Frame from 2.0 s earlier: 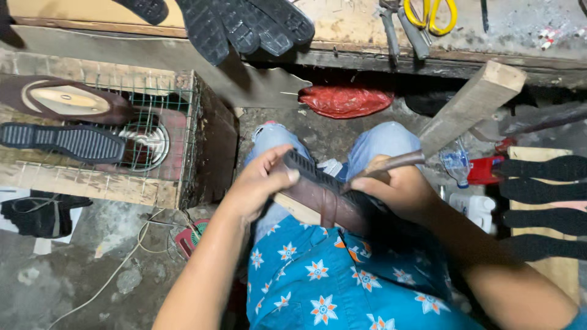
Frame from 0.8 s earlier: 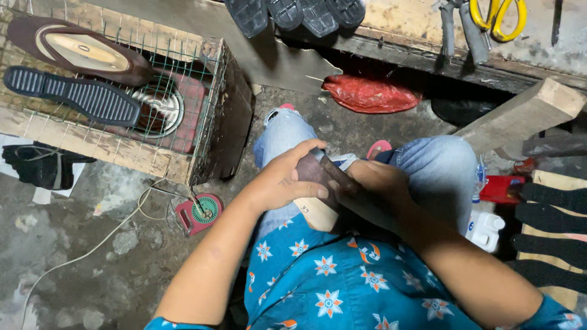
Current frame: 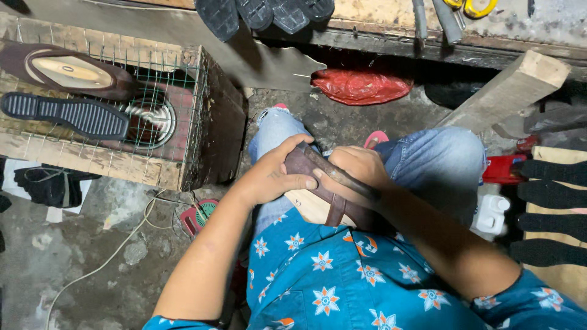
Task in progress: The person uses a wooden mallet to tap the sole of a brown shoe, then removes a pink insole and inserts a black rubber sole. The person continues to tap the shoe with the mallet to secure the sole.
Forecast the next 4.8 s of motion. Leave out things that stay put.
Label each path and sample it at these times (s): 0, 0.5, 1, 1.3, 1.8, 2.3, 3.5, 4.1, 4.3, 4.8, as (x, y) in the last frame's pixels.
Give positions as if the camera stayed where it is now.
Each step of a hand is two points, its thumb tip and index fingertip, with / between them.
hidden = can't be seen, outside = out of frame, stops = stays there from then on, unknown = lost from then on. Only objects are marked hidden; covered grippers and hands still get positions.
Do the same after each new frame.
brown strapped shoe with black sole on wooden last: (330, 194) (306, 190) (299, 181) (303, 187) (211, 172) (247, 197) (219, 169) (221, 145) (224, 150) (215, 176)
cobbler's hammer with wooden handle: (341, 176) (308, 154) (316, 138) (283, 121) (334, 171) (318, 157) (327, 125) (337, 176) (324, 189) (322, 194)
left hand: (309, 186)/(311, 141) (290, 183)/(292, 136) (284, 176)/(281, 131) (293, 177)/(286, 135) (190, 120)/(206, 91) (259, 131)/(268, 135) (236, 135)/(246, 110) (236, 172)/(228, 109) (238, 175)/(228, 119) (231, 197)/(222, 144)
right hand: (319, 176)/(335, 173) (288, 155)/(299, 151) (289, 154)/(302, 135) (261, 129)/(276, 118) (297, 175)/(317, 174) (287, 168)/(308, 166) (295, 143)/(318, 139) (286, 175)/(310, 167) (291, 187)/(312, 176) (291, 198)/(310, 181)

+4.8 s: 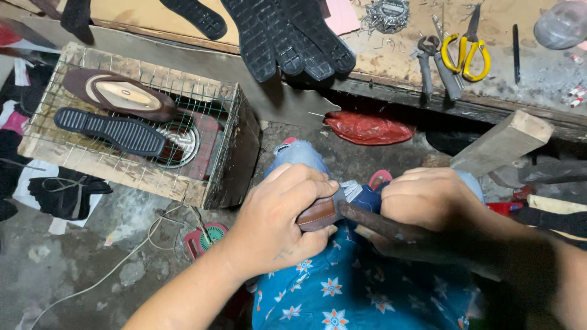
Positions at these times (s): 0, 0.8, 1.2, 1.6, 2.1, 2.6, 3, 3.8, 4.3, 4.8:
brown strapped shoe with black sole on wooden last: (319, 214) (301, 198) (295, 199) (272, 182) (291, 204) (268, 182) (264, 200) (351, 232) (358, 221) (303, 181)
cobbler's hammer with wooden handle: (404, 234) (392, 219) (364, 223) (352, 228) (343, 196) (327, 168) (335, 183) (439, 220) (441, 206) (381, 228)
left hand: (328, 231)/(331, 188) (324, 215)/(308, 169) (314, 212)/(305, 167) (294, 200)/(275, 146) (313, 225)/(287, 179) (280, 197)/(256, 155) (280, 228)/(255, 171) (294, 194)/(288, 188) (315, 240)/(327, 262) (291, 191)/(306, 167)
right hand: (372, 236)/(394, 223) (349, 217)/(364, 214) (328, 217)/(342, 216) (321, 219)/(334, 216) (312, 197)/(326, 179) (298, 178)/(305, 155) (309, 186)/(314, 170) (423, 231)/(413, 219) (425, 210)/(410, 197) (357, 234)/(353, 221)

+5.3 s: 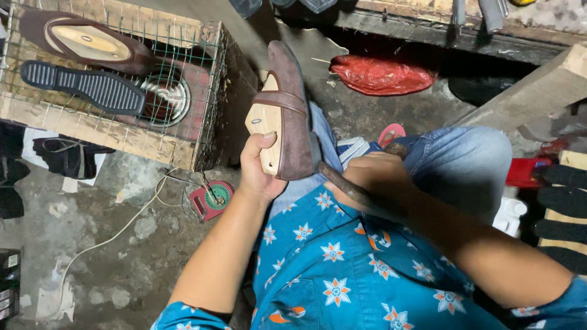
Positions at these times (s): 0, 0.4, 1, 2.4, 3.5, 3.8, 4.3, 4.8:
cobbler's hammer with wooden handle: (362, 195) (355, 182) (359, 190) (365, 156) (351, 157) (338, 126) (364, 159) (349, 160)
left hand: (272, 136)/(289, 113) (270, 127)/(286, 107) (265, 129)/(278, 105) (272, 137)/(290, 115) (270, 142)/(281, 118) (280, 149)/(279, 115) (271, 145)/(278, 118) (273, 139)/(279, 112)
right hand: (335, 194)/(349, 191) (326, 176)/(344, 171) (342, 189)/(349, 183) (334, 171)/(345, 166) (329, 164)/(335, 150) (310, 125)/(319, 122) (343, 162)/(344, 160) (323, 159)/(333, 163)

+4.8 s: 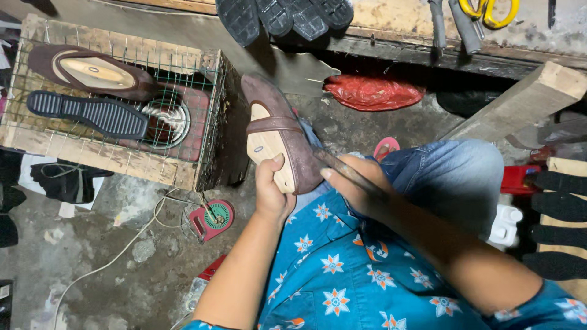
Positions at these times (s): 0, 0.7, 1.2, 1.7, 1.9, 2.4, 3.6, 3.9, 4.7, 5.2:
brown strapped shoe with black sole on wooden last: (281, 138) (281, 139) (278, 138) (278, 138) (279, 137) (274, 144) (314, 195) stops
cobbler's hammer with wooden handle: (353, 176) (358, 197) (355, 205) (354, 212) (352, 193) (377, 209) (409, 269) (404, 269) (396, 261) (411, 230)
left hand: (278, 158)/(283, 132) (274, 156)/(279, 132) (270, 155)/(276, 130) (269, 154)/(275, 130) (271, 154)/(277, 129) (260, 152)/(267, 124) (296, 207)/(307, 175) stops
right hand: (328, 176)/(337, 179) (337, 194)/(351, 197) (334, 204)/(348, 204) (336, 212)/(331, 195) (332, 194)/(344, 194) (358, 216)/(364, 205) (371, 257)/(391, 251) (371, 253)/(386, 251) (375, 253)/(390, 247) (376, 230)/(380, 215)

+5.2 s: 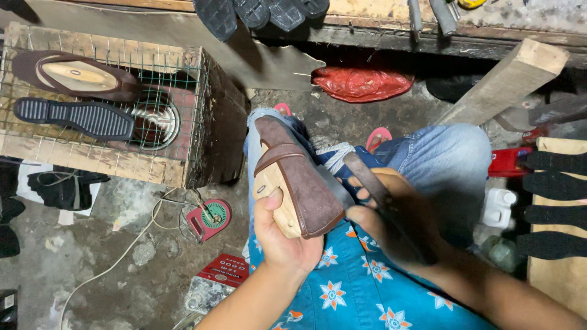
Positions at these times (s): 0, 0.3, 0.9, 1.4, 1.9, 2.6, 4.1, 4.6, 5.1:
brown strapped shoe with black sole on wooden last: (295, 180) (296, 180) (300, 176) (266, 165) (267, 172) (267, 168) (266, 171) (268, 163) (245, 123)
cobbler's hammer with wooden handle: (389, 206) (357, 178) (360, 161) (364, 175) (352, 196) (332, 186) (335, 171) (345, 150) (340, 144)
left hand: (275, 192)/(288, 162) (281, 194)/(295, 166) (285, 189)/(293, 160) (254, 200)/(265, 159) (232, 121)/(228, 119) (241, 120)/(227, 121) (245, 125)/(226, 118) (241, 115)/(225, 107) (255, 101)/(210, 60)
right hand: (355, 209)/(359, 194) (336, 190)/(340, 186) (335, 174)/(342, 170) (343, 199)/(341, 180) (333, 200)/(342, 199) (311, 191)/(327, 190) (310, 180)/(313, 186) (314, 160)/(320, 161) (319, 149)/(338, 141)

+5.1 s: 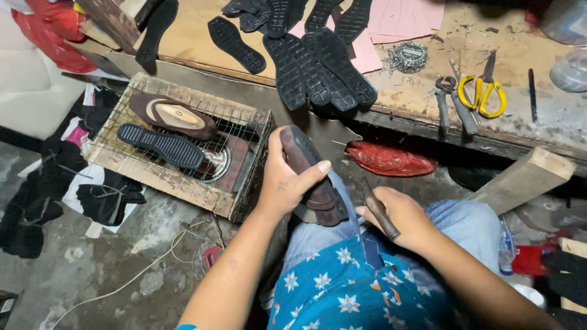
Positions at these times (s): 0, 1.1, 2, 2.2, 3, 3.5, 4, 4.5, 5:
brown strapped shoe with black sole on wooden last: (312, 179) (397, 224) (377, 206) (381, 202) (386, 202) (380, 194) (338, 161) (324, 150) (353, 136)
cobbler's hammer with wooden handle: (379, 211) (480, 220) (427, 219) (445, 212) (558, 242) (436, 128) (365, 68) (374, 63) (374, 63)
left hand: (325, 164)/(296, 130) (375, 253)/(399, 215) (347, 193)/(344, 181) (347, 189)/(343, 180) (348, 189)/(342, 182) (334, 181)/(336, 175) (287, 160)/(290, 157) (277, 151)/(289, 146) (310, 136)/(328, 139)
right hand: (360, 212)/(377, 208) (451, 245)/(436, 209) (420, 249)/(430, 227) (429, 259)/(429, 238) (458, 260)/(459, 243) (442, 157)/(457, 132) (378, 89)/(383, 59) (368, 172)/(367, 147) (381, 164)/(374, 141)

